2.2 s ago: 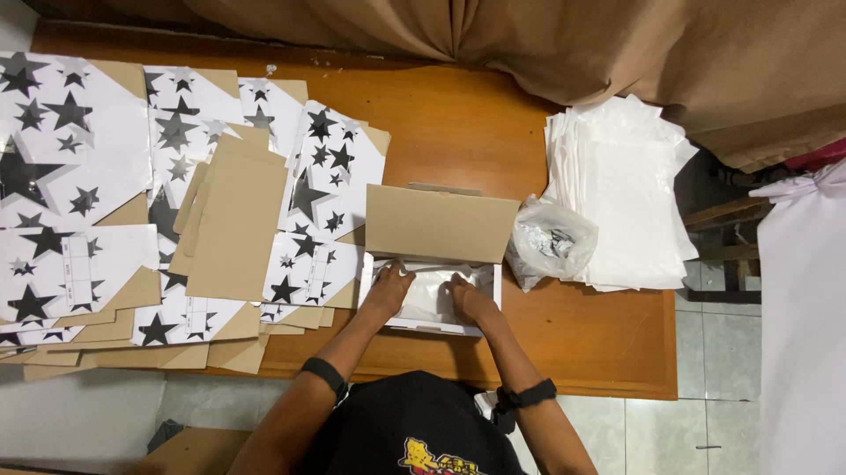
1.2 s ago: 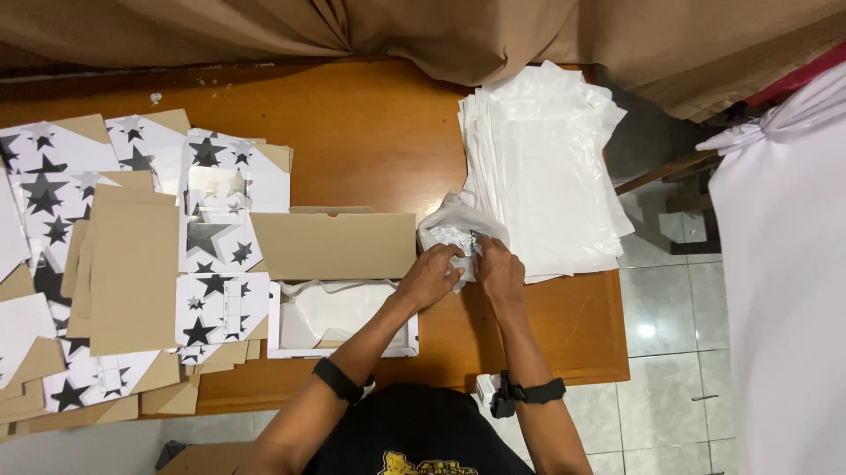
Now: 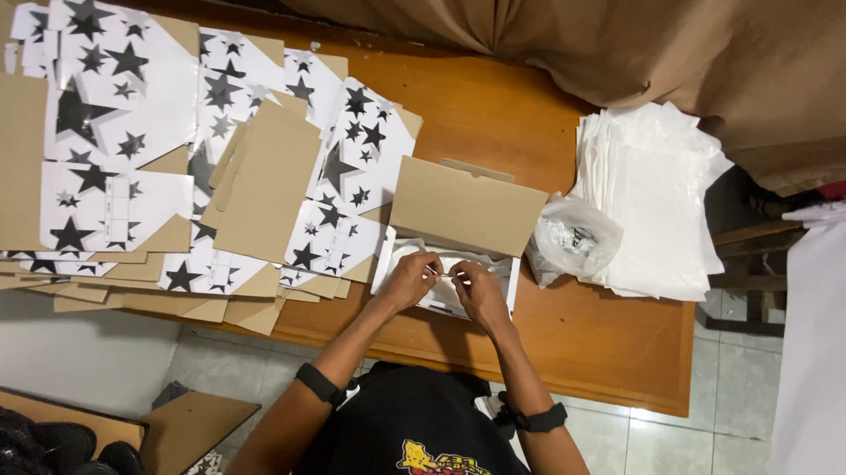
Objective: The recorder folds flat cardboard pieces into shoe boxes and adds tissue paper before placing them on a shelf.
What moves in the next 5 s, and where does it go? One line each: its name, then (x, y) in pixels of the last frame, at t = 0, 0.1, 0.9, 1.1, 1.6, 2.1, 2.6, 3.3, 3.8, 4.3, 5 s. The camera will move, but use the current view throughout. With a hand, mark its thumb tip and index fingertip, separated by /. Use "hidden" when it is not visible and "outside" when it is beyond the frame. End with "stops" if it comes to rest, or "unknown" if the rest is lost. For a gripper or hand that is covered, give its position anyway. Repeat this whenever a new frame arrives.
star-patterned shoe box: (457, 240) (457, 240) (455, 261) (456, 263) (454, 270) (459, 265) stops
left hand: (437, 278)/(438, 271) (428, 273)/(428, 267) (388, 215)/(400, 208) (376, 218)/(400, 221) (413, 256)/(407, 229) (430, 306)/(437, 263) (424, 297)/(434, 264) (424, 300)/(432, 266) (425, 300)/(431, 266) (432, 302)/(441, 271) (436, 301)/(450, 279)
right hand: (459, 280)/(455, 271) (465, 282)/(459, 268) (531, 252)/(532, 237) (557, 257)/(528, 242) (500, 277)/(523, 255) (460, 309)/(487, 267) (468, 303)/(486, 270) (465, 306)/(486, 272) (466, 307)/(486, 273) (461, 313)/(458, 293) (456, 312)/(455, 300)

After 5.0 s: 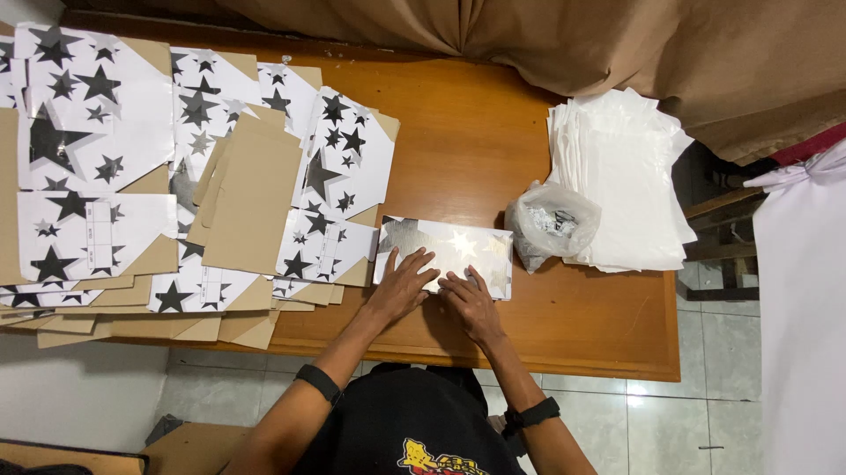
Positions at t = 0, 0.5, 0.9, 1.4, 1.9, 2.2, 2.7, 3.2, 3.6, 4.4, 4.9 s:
star-patterned shoe box: (444, 259) (444, 259) (444, 256) (449, 246) (455, 237) (443, 232) (287, 281) outside hidden hidden hidden
left hand: (423, 297)/(435, 274) (426, 301)/(434, 275) (421, 294)/(436, 275) (406, 253)/(428, 229) (441, 321)/(422, 257) (425, 296)/(395, 236) (319, 385)/(235, 347) outside unknown
right hand: (444, 304)/(441, 292) (449, 296)/(441, 287) (446, 294)/(444, 282) (479, 287)/(500, 264) (490, 294)/(513, 262) (466, 294)/(488, 238) (379, 348)/(384, 287) outside outside unknown

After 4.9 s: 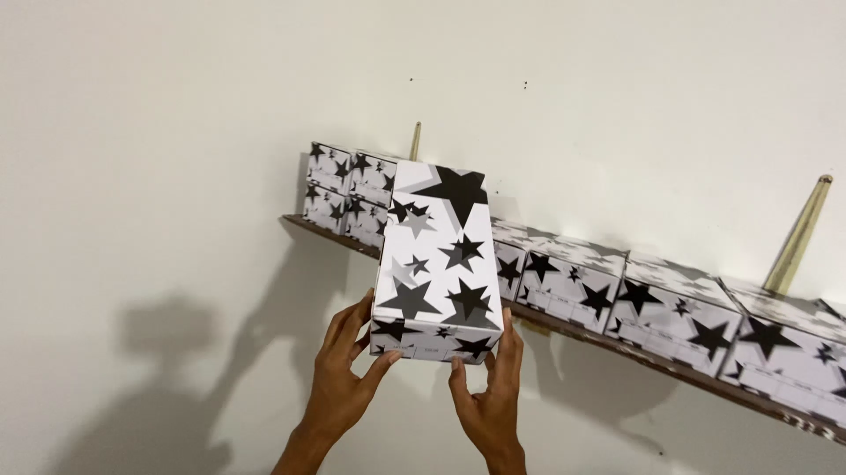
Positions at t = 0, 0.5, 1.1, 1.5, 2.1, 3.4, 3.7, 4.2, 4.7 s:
star-patterned shoe box: (438, 261) (403, 191) (397, 224) (401, 252) hidden hidden hidden hidden hidden
left hand: (399, 352)/(371, 289) (359, 243)/(347, 206) (365, 246)/(356, 219) (370, 291)/(365, 262) outside unknown
right hand: (459, 363)/(508, 312) (417, 259)/(462, 224) (409, 262)/(441, 242) (421, 312)/(431, 281) outside unknown

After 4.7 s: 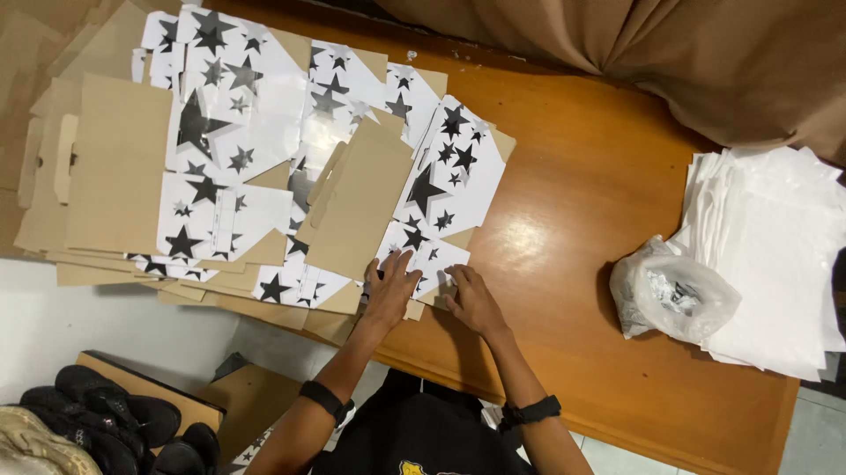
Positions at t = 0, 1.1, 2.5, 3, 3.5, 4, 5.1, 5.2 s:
star-patterned folding cardboard shoe box: (434, 198) (494, 191) (545, 310) (525, 293) (538, 287) (540, 290) (526, 290) (524, 292)
left hand: (394, 295)/(416, 276) (490, 365)/(478, 269) (514, 320)/(519, 272) (496, 303)/(499, 261) (531, 376)/(513, 279) (532, 383)/(519, 283) (539, 332)/(524, 274) (537, 320)/(520, 270)
right hand: (445, 296)/(447, 267) (534, 314)/(549, 297) (618, 335)/(635, 311) (582, 297)/(614, 265) (564, 272)/(597, 236) (562, 270)/(580, 244) (563, 275)/(587, 261) (566, 281)/(583, 265)

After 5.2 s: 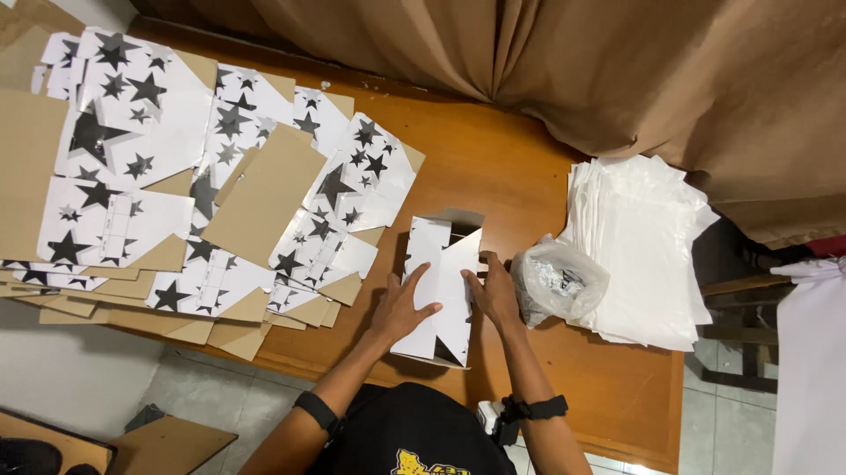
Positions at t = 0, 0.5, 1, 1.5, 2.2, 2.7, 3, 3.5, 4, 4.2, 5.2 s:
left hand: (440, 309)/(424, 264) (438, 304)/(425, 266) (441, 301)/(429, 264) (436, 303)/(425, 264) (433, 307)/(423, 267) (436, 311)/(424, 271) (436, 307)/(425, 271) (435, 309)/(426, 273) (436, 307)/(426, 271) (437, 306)/(425, 271) (402, 277)/(383, 264)
right hand: (463, 271)/(480, 257) (463, 290)/(479, 265) (447, 339)/(451, 335) (448, 321)/(452, 319) (459, 303)/(459, 296) (462, 255)/(461, 225) (453, 270)/(445, 257) (464, 280)/(444, 264) (461, 285)/(452, 264) (463, 295)/(471, 268) (468, 311)/(470, 285)

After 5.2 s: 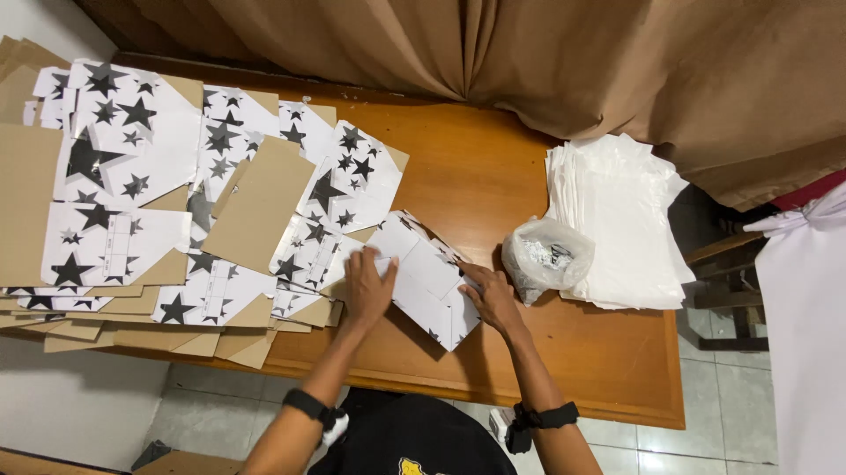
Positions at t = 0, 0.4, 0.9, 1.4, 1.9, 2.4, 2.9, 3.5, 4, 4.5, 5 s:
star-patterned folding cardboard shoe box: (420, 280) (431, 287) (431, 278) (441, 249) (440, 263) (441, 262) (438, 253) (434, 260) stops
left hand: (396, 262)/(377, 252) (404, 250)/(380, 229) (395, 251)/(366, 251) (388, 275)/(369, 248) (389, 312)/(368, 288) (394, 319)/(361, 280) (385, 306)/(371, 276) (391, 310)/(374, 274) (467, 350)/(464, 305) (561, 355)/(558, 312) (609, 322)/(599, 291)
right hand: (462, 287)/(461, 263) (475, 290)/(503, 281) (486, 276)/(502, 268) (483, 288)/(529, 251) (482, 313)/(517, 287) (469, 333)/(506, 284) (469, 319)/(499, 282) (483, 325)/(517, 293) (504, 371)/(543, 345) (580, 365)/(613, 345) (618, 324)/(627, 305)

